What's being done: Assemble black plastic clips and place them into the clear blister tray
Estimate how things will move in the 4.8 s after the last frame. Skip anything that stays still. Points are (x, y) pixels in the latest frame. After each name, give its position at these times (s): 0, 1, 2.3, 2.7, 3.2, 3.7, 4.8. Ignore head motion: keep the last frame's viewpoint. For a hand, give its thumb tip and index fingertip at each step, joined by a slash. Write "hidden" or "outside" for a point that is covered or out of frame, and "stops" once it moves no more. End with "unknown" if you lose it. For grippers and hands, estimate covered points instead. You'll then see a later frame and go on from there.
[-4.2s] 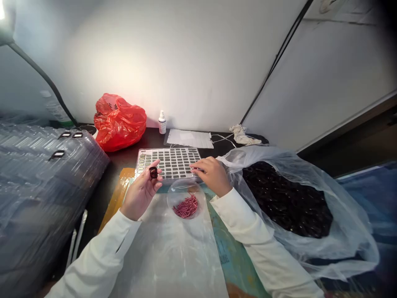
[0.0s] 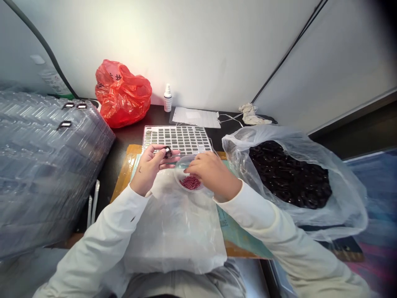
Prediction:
black plastic clip: (167, 152) (176, 157) (182, 163) stops
small silvery rectangular insert: (167, 150) (176, 155) (182, 160) stops
small pink strip: (185, 171) (186, 159) (186, 162) (186, 162) (188, 163) hidden hidden
left hand: (167, 148)/(164, 149) (174, 153)/(181, 148) (181, 159)/(186, 154) (180, 160)/(187, 154) (180, 162)/(188, 155) (181, 163)/(188, 155) (179, 159)/(188, 155)
right hand: (190, 171)/(188, 176) (189, 160)/(188, 160) (188, 158)/(187, 160) (188, 159)/(187, 160) (191, 159)/(191, 161) (192, 159)/(191, 163) (196, 163)/(189, 164)

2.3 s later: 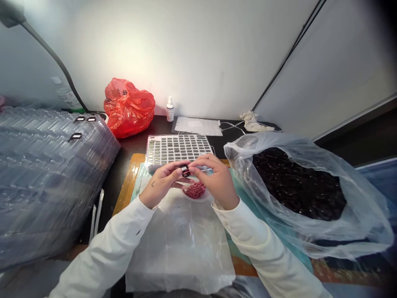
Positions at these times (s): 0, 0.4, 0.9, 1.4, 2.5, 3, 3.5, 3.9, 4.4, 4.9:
black plastic clip: (185, 171) (185, 172) (185, 173) (185, 174) (184, 173) (184, 173) (182, 169) (184, 170) (182, 166) (179, 164)
left hand: (184, 168)/(189, 162) (183, 169)/(190, 163) (182, 171)/(190, 164) (184, 171)/(191, 164) (182, 168)/(190, 164) (182, 167)/(187, 158) (178, 164)/(185, 163) (180, 166)/(186, 165) (176, 163)/(184, 163) (167, 161)/(180, 162)
right hand: (191, 167)/(190, 168) (190, 168)/(189, 169) (193, 168)/(193, 169) (194, 167)/(194, 171) (198, 172)/(191, 172) (187, 178)/(187, 156) (188, 169)/(187, 171) (189, 170)/(188, 174) (205, 176)/(205, 180) (171, 176)/(165, 160)

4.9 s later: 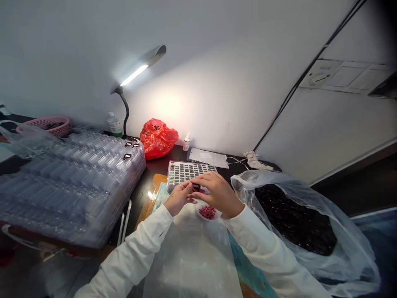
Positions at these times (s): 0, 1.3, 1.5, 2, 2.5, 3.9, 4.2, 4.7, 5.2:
black plastic clip: (196, 187) (115, 170) stops
black plastic clip: hidden hidden hidden hidden hidden hidden hidden (201, 175) (185, 173)
left hand: (193, 183)/(199, 185) (147, 236)/(152, 244) (149, 235)/(152, 242) (144, 238)/(148, 246) (150, 228)/(153, 232) unknown
right hand: (193, 195)/(190, 182) (112, 175)/(113, 160) (112, 175)/(112, 161) (110, 176)/(110, 162) (203, 169)/(201, 167) (275, 213)/(276, 206) (277, 206)/(276, 206) (210, 180)/(207, 183) (215, 182)/(214, 182)

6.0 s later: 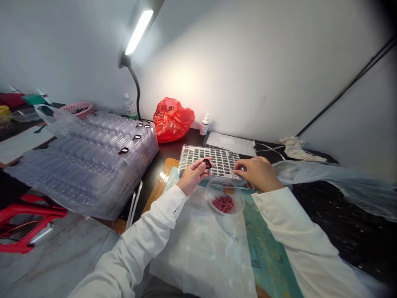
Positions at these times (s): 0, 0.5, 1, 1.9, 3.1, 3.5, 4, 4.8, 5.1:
black plastic clip: (207, 164) (219, 173) (220, 172) (219, 172) (220, 171) (221, 175) stops
small silvery rectangular insert: (234, 171) (227, 169) (221, 170) hidden hidden hidden hidden (223, 173) hidden
left hand: (205, 163)/(209, 159) (214, 168)/(221, 170) (216, 169)/(219, 166) (216, 169)/(218, 165) (218, 169)/(221, 166) (220, 170)/(221, 173) (220, 171)/(219, 172) (220, 172)/(220, 171) (223, 173)/(221, 174)
right hand: (234, 170)/(235, 169) (227, 165)/(226, 166) (223, 169)/(220, 170) (228, 169)/(223, 170) (226, 167)/(223, 167) (224, 169)/(221, 170) (224, 169)/(221, 171) (226, 167)/(222, 166) (224, 170)/(220, 170)

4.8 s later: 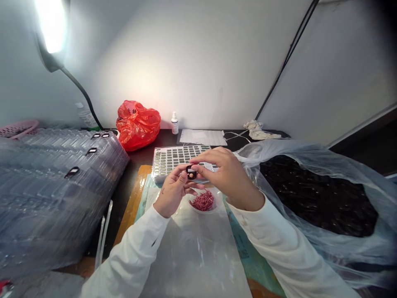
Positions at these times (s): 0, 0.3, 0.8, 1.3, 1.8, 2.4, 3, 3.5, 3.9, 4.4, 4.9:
black plastic clip: (192, 173) (193, 174) (194, 177) (192, 176) (193, 180) (193, 172) (179, 165) (175, 163) (180, 167) (186, 172) (187, 173)
small silvery rectangular insert: (192, 171) hidden hidden hidden hidden (193, 171) (179, 163) (175, 162) (179, 165) (185, 170) (186, 171)
small pink strip: hidden hidden hidden hidden hidden hidden hidden hidden (203, 170) (190, 172) (190, 172)
left hand: (187, 170)/(191, 169) (190, 170)/(192, 172) (191, 174)/(189, 175) (187, 171)/(191, 174) (188, 174)/(194, 177) (190, 171)/(197, 171) (177, 160)/(184, 160) (172, 158)/(180, 159) (176, 165)/(183, 161) (181, 172)/(190, 166) (180, 173)/(191, 169)
right hand: (193, 164)/(190, 163) (193, 167)/(189, 168) (193, 171)/(188, 169) (194, 168)/(190, 173) (196, 173)/(194, 176) (196, 164)/(188, 166) (207, 180)/(204, 185) unknown

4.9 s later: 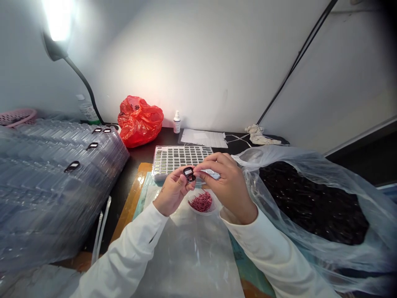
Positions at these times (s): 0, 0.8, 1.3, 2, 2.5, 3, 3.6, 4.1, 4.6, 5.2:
left hand: (183, 173)/(193, 170) (186, 175)/(195, 172) (185, 173)/(195, 173) (188, 173)/(195, 175) (190, 175)/(195, 172) (190, 175)/(196, 171) (190, 178)/(196, 172) (183, 176)/(193, 171) (182, 175)/(192, 171) (181, 172)/(191, 172)
right hand: (196, 168)/(195, 171) (196, 170)/(193, 173) (200, 168)/(197, 170) (198, 169)/(195, 173) (196, 172)/(195, 174) (200, 171)/(195, 176) (200, 174)/(198, 179) (200, 174)/(197, 177) (198, 175)/(193, 176) (194, 179)/(186, 176)

